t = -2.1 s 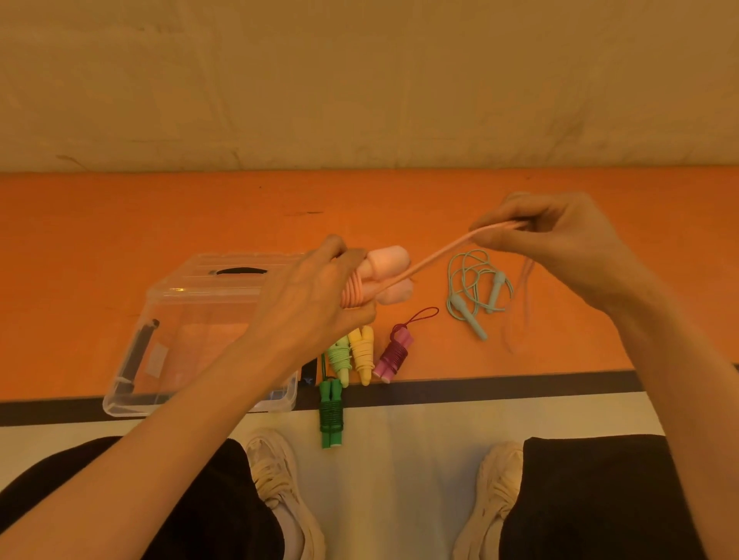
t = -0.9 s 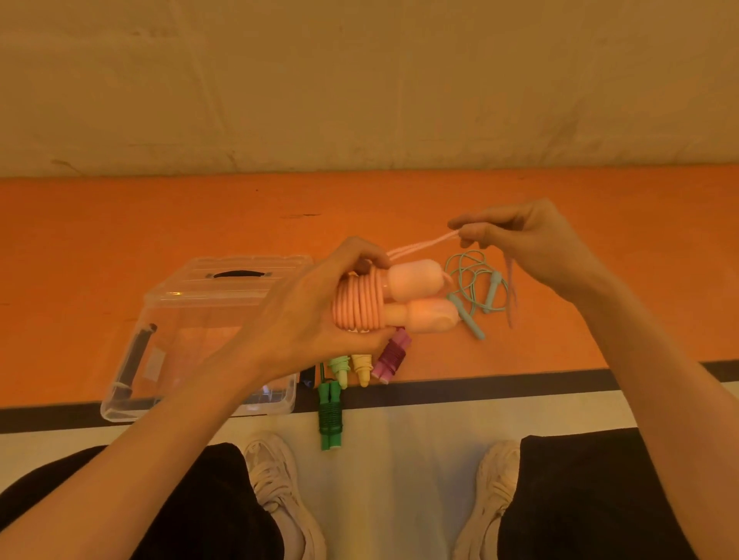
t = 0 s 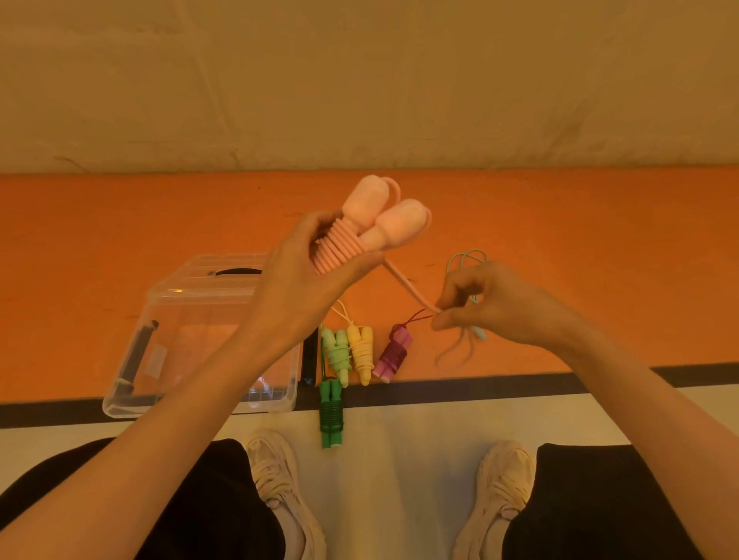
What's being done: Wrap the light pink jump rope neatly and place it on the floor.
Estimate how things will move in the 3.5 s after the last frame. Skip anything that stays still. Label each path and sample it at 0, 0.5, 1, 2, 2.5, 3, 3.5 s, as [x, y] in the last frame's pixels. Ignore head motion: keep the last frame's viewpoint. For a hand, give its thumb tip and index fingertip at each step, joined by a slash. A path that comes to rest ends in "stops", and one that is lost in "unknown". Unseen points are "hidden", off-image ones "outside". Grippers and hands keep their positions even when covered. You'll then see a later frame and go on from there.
light pink jump rope: [350, 238] [364, 249] [379, 263] [390, 308] [407, 327] [414, 321] [353, 248]
left hand: [378, 255]/[351, 216] [391, 270]/[359, 224] [403, 292]/[374, 239] [411, 327]/[396, 285] [421, 356]/[400, 303] [439, 356]/[430, 286] [385, 262]/[345, 218]
right hand: [430, 327]/[443, 320] [450, 327]/[462, 329] [434, 322]/[428, 327] [437, 191]/[432, 190] [432, 215]/[430, 213] [425, 251]/[426, 249] [409, 307]/[404, 310]

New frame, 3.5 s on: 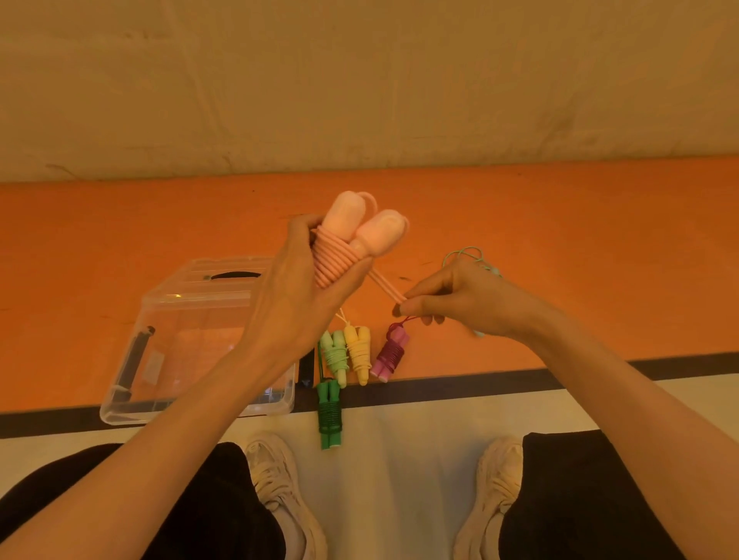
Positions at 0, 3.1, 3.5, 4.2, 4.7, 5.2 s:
light pink jump rope: [342, 249] [361, 254] [344, 255] [347, 257] [352, 253] [364, 264]
left hand: [373, 263]/[333, 219] [400, 274]/[362, 225] [353, 230]/[365, 245] [366, 240]/[367, 245] [379, 245]/[375, 242] [385, 250]/[388, 260]
right hand: [399, 307]/[394, 309] [434, 213]/[404, 226] [413, 219]/[403, 267] [407, 235]/[387, 264] [392, 247]/[390, 246] [407, 249]/[409, 243]

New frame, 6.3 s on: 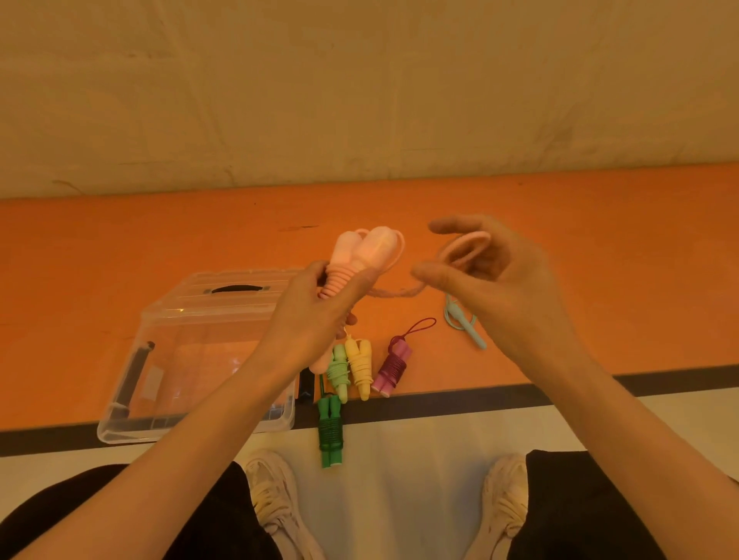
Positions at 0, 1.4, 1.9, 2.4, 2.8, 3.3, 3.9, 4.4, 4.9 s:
light pink jump rope: [343, 278] [370, 291] [374, 301] [390, 302] [393, 311] [398, 298] [389, 298] [397, 320] [393, 315]
left hand: [369, 269]/[357, 271] [402, 297]/[397, 282] [404, 305]/[402, 281] [423, 313]/[408, 269] [429, 342]/[418, 256] [444, 328]/[417, 242] [434, 317]/[412, 248] [434, 353]/[424, 274] [435, 349]/[421, 268]
right hand: [417, 269]/[426, 231] [438, 266]/[410, 282] [439, 280]/[422, 293] [447, 281]/[437, 302] [465, 298]/[464, 314] [479, 240]/[471, 272] [478, 248]/[468, 248] [451, 296]/[445, 300] [467, 290]/[466, 298]

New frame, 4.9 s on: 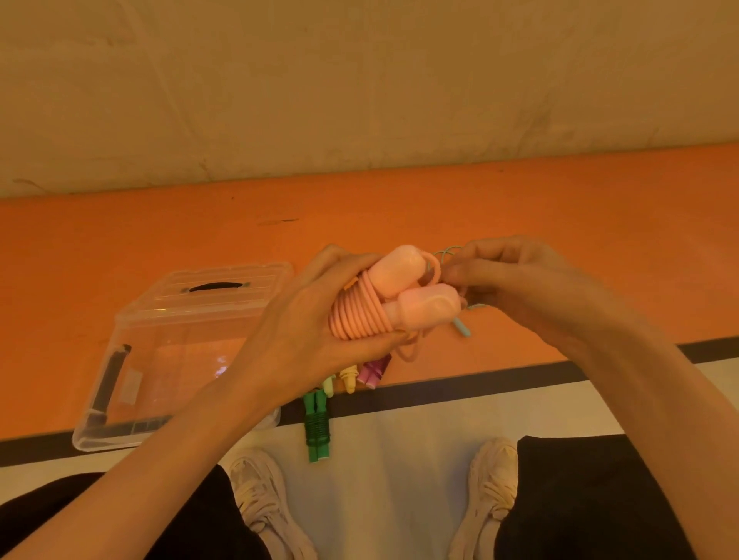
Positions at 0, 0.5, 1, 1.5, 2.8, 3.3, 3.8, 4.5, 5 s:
light pink jump rope: [366, 307] [357, 302] [368, 317] [376, 337] [376, 337] [378, 341] [380, 338] [365, 349] [353, 398]
left hand: [407, 339]/[394, 258] [401, 330]/[382, 259] [406, 347]/[396, 273] [408, 375]/[413, 295] [395, 367]/[401, 283] [392, 362]/[414, 289] [415, 377]/[405, 291] [384, 353]/[364, 320] [361, 402]/[343, 393]
right hand: [440, 279]/[439, 287] [443, 265]/[427, 260] [431, 287]/[428, 283] [442, 324]/[432, 311] [437, 325]/[439, 327] [428, 291]/[445, 307] [502, 227]/[530, 232] [380, 322]/[385, 309] [359, 378]/[367, 367]

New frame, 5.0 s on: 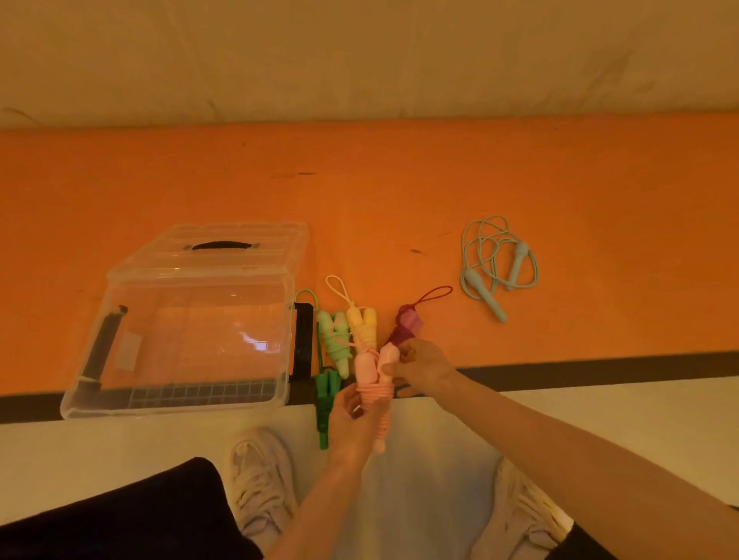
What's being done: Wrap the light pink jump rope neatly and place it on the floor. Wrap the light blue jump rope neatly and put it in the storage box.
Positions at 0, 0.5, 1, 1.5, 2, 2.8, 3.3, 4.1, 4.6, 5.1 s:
light pink jump rope: [374, 390] [360, 394] [357, 398] [366, 417] stops
light blue jump rope: [498, 267] [498, 267] [498, 267] [498, 267] [497, 262] [479, 273] [471, 272] [490, 271] [496, 280] [509, 257]
left hand: [384, 398]/[363, 384] [363, 397]/[342, 390] [358, 404]/[342, 397] [401, 352]/[398, 341] [463, 297]/[463, 288] [480, 284]/[478, 291] [475, 273]/[471, 286] [521, 268]/[508, 273] [554, 295]/[538, 286] [638, 279]/[627, 303]
right hand: [383, 370]/[392, 355] [363, 386]/[372, 372] [365, 388]/[372, 384] [430, 346]/[433, 349] [494, 303]/[490, 300] [469, 334]/[462, 326] [504, 289]/[502, 287] [533, 328]/[520, 307] [530, 373]/[513, 353] [566, 252]/[571, 264]

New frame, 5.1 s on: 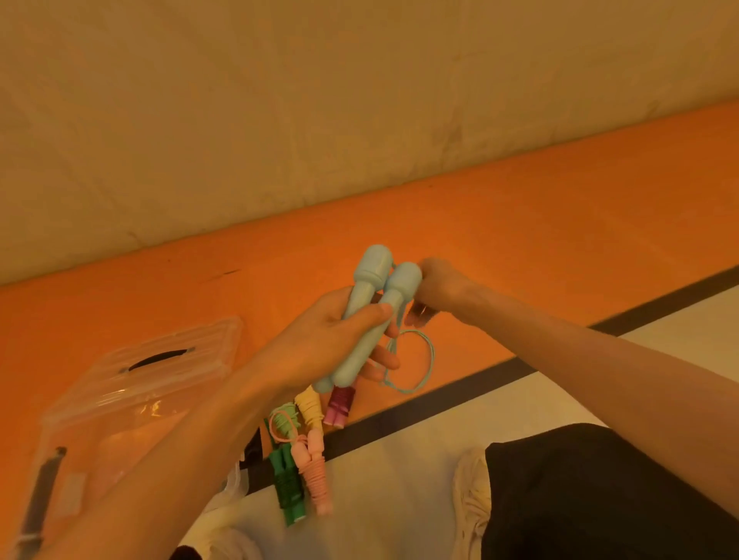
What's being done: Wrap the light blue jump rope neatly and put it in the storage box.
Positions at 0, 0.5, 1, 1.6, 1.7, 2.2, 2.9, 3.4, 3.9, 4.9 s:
light blue jump rope: [373, 304] [344, 309] [365, 311] [368, 324] [362, 319] [341, 308] [332, 302] [329, 306] [319, 303] [297, 288]
left hand: [390, 305]/[396, 320] [359, 317]/[367, 332] [378, 324]/[389, 326] [394, 359]/[390, 333] [389, 353]/[385, 329] [352, 350]/[327, 300] [314, 333]/[301, 313] [336, 333]/[303, 329] [325, 330]/[309, 339] [312, 319]/[283, 325]
right hand: [400, 291]/[400, 299] [450, 295]/[446, 299] [466, 255]/[466, 267] [419, 303]/[414, 292] [412, 292]/[392, 275] [391, 276]/[381, 276] [389, 279]/[381, 276] [378, 282]/[361, 271] [369, 269]/[355, 272] [368, 248]/[353, 257]

